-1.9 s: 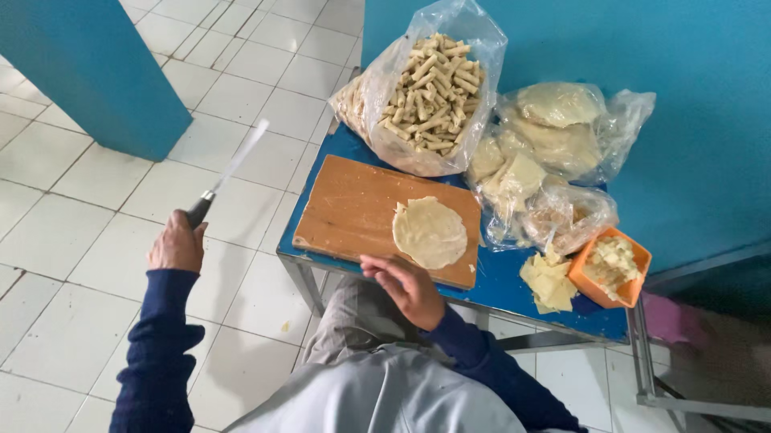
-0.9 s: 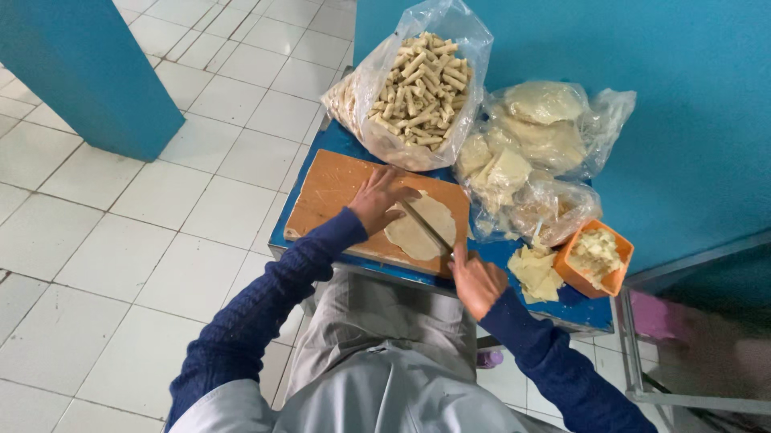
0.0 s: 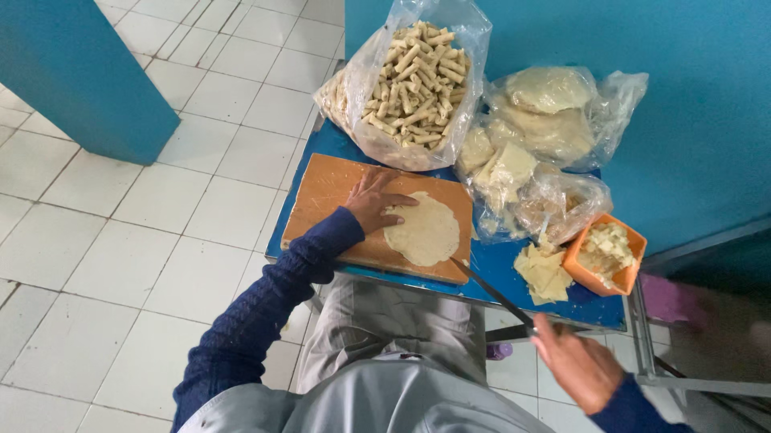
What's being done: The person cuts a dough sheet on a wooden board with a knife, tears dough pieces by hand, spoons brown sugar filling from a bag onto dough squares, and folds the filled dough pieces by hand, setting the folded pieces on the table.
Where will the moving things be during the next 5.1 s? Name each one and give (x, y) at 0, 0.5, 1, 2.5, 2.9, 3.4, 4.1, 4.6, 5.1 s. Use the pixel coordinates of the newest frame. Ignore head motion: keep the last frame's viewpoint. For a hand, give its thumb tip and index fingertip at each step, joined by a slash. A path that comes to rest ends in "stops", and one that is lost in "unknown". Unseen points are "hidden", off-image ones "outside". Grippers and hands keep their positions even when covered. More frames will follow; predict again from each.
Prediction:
black-handled knife: (514, 312) (463, 220) (456, 212) (288, 199) (262, 201) (253, 218) (276, 195) (294, 180) (285, 181)
left hand: (400, 224)/(414, 202) (395, 255)/(412, 214) (404, 265)/(415, 211) (323, 261)/(299, 224) (247, 250)/(240, 225) (223, 250)/(219, 233) (250, 195)/(265, 179) (273, 158)/(284, 151) (314, 184)/(303, 157)
right hand: (536, 341)/(543, 322) (487, 221)/(485, 205) (477, 219)/(466, 205) (312, 206)/(301, 200) (338, 281)/(327, 230) (346, 261)/(337, 237) (335, 246)/(321, 220) (381, 243)/(377, 219) (461, 232)/(464, 212)

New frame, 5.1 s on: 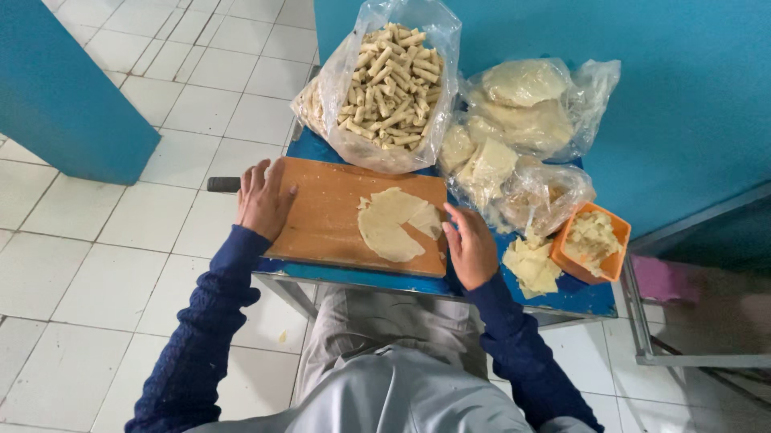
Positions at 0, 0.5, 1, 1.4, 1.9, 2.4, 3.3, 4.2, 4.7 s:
black-handled knife: (234, 184) (234, 184) (234, 184) (234, 184) (234, 184) (234, 184) (266, 185) (245, 178) (249, 177)
wooden cutting board: (358, 216) (361, 214) (355, 213) (358, 212) (361, 214) (361, 215) (368, 226) (286, 236) (287, 234)
round dough sheet: (395, 224) (390, 225) (383, 232) (369, 230) (457, 252) stops
left hand: (292, 188)/(279, 160) (281, 220)/(260, 215) (249, 182)/(215, 163) (283, 203)/(266, 201) (296, 201)/(288, 213) (298, 202)/(278, 194) (255, 168)/(262, 155) (253, 168)/(267, 147) (245, 176)/(257, 155)
right hand: (446, 226)/(447, 206) (403, 200)/(409, 195) (394, 222)/(398, 215) (388, 245)/(384, 216) (467, 208)/(463, 184) (394, 160)/(395, 116) (381, 289)/(352, 244) (333, 244)/(304, 248) (345, 246)/(318, 254)

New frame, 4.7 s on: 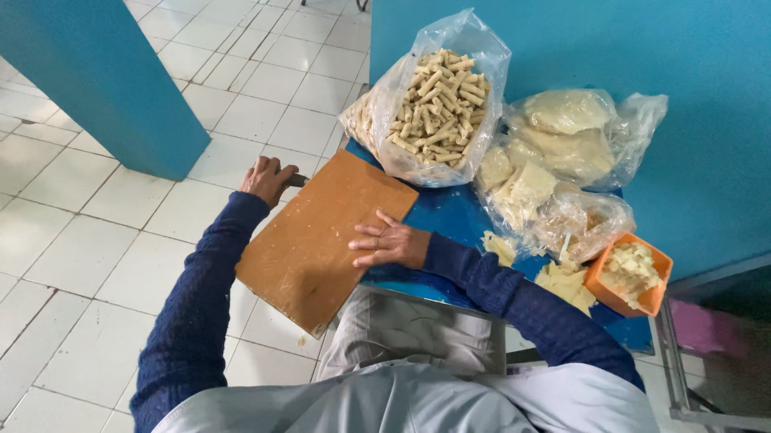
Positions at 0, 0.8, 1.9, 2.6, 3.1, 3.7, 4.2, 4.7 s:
wooden cutting board: (326, 238) (323, 239) (330, 239) (339, 220) stops
round dough sheet: (499, 248) (499, 248) (499, 248) (499, 248) (503, 265) (548, 275) (555, 277) (555, 277)
small dough piece: hidden hidden hidden hidden hidden (477, 260) (466, 255) (466, 249)
left hand: (293, 181)/(306, 163) (294, 173)/(304, 153) (313, 343)/(346, 270) (319, 320)/(349, 254) (458, 292)/(444, 277) (457, 258)/(452, 250) (443, 253)/(444, 234) (454, 251)/(473, 219)
right hand: (378, 255)/(353, 260) (366, 248)/(346, 233) (405, 159)/(382, 147) (414, 164)/(389, 151) (501, 268)/(505, 253) (562, 273)/(553, 260) (507, 271)/(497, 254) (456, 257)/(465, 256)

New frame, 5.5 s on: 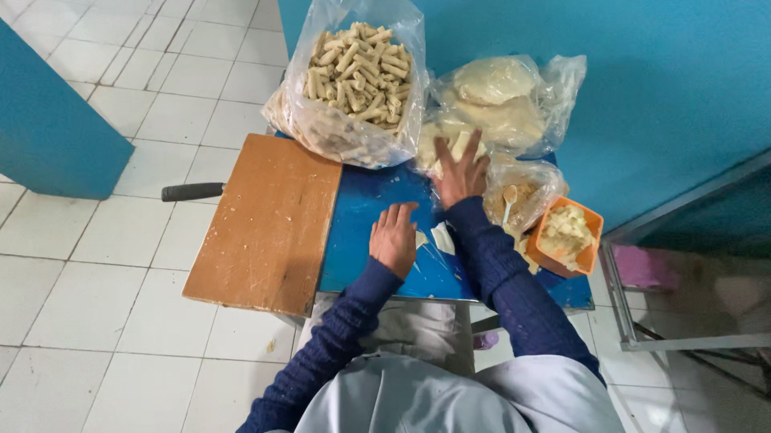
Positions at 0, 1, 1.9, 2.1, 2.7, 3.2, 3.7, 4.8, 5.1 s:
plastic bag of cut dough pieces: (453, 152) (452, 123) (452, 147) (452, 147) (456, 128) stops
plastic bag of round dough sheets: (501, 102) (501, 102) (524, 110) (535, 108) (532, 110) (530, 110) (516, 112) (528, 109) (528, 109)
left hand: (414, 227)/(415, 206) (401, 276)/(407, 260) (392, 275)/(398, 266) (394, 274)/(401, 263) (394, 278)/(402, 267) (388, 278)/(395, 270) (384, 278)/(388, 271) (401, 275)/(403, 249) (408, 268)/(407, 247)
right hand: (434, 178)/(437, 136) (437, 111)/(440, 94) (471, 105)/(466, 87) (482, 106)/(476, 80) (426, 136)/(422, 112) (536, 83)/(554, 66) (541, 103)/(578, 114) (571, 134)/(569, 125) (499, 257)/(498, 246)

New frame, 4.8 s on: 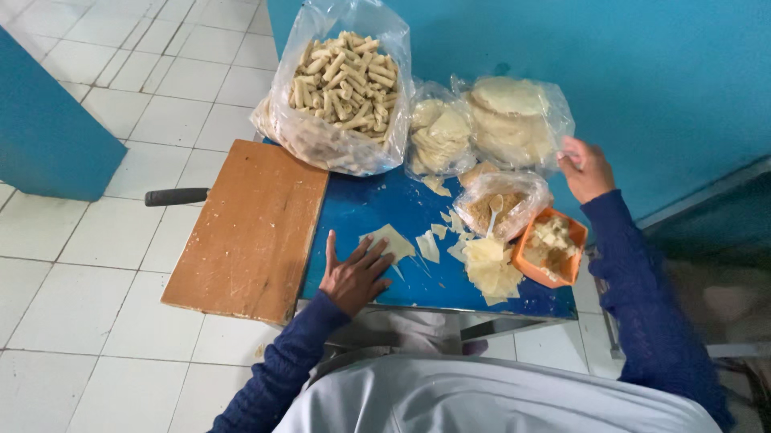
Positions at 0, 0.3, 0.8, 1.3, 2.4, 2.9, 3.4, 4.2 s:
small dough piece: hidden hidden (504, 258) (476, 254) (420, 253) (404, 250) (394, 240) (400, 242)
left hand: (388, 282)/(391, 256) (395, 276)/(394, 255) (429, 273)/(436, 261) (450, 271)/(459, 266) (411, 242)/(413, 242) (412, 243)/(407, 241) (388, 230)/(392, 225) (392, 237)/(397, 209)
right hand: (560, 146)/(559, 137) (486, 267)/(485, 256) (515, 243)/(503, 238) (508, 241)/(502, 232) (436, 256)/(432, 226) (425, 267)/(424, 223) (436, 267)/(429, 252) (442, 253)/(438, 244)

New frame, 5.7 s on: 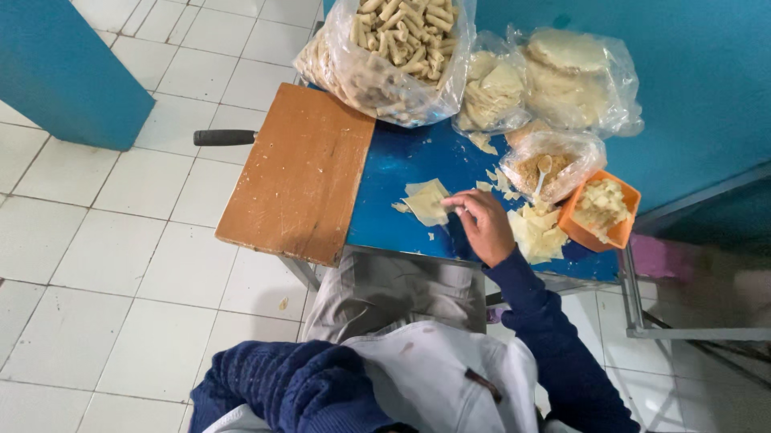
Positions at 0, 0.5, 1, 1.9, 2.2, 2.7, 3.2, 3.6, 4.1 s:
round dough sheet: (536, 232) (536, 232) (520, 236) (537, 227) stops
right hand: (462, 206)/(451, 201) (483, 209)/(474, 188) (530, 232)/(528, 224) (541, 212)/(542, 197) (524, 253)/(531, 244) (558, 227)/(559, 224) (554, 211)/(552, 208) (484, 206)/(468, 195) (576, 244)/(592, 224)

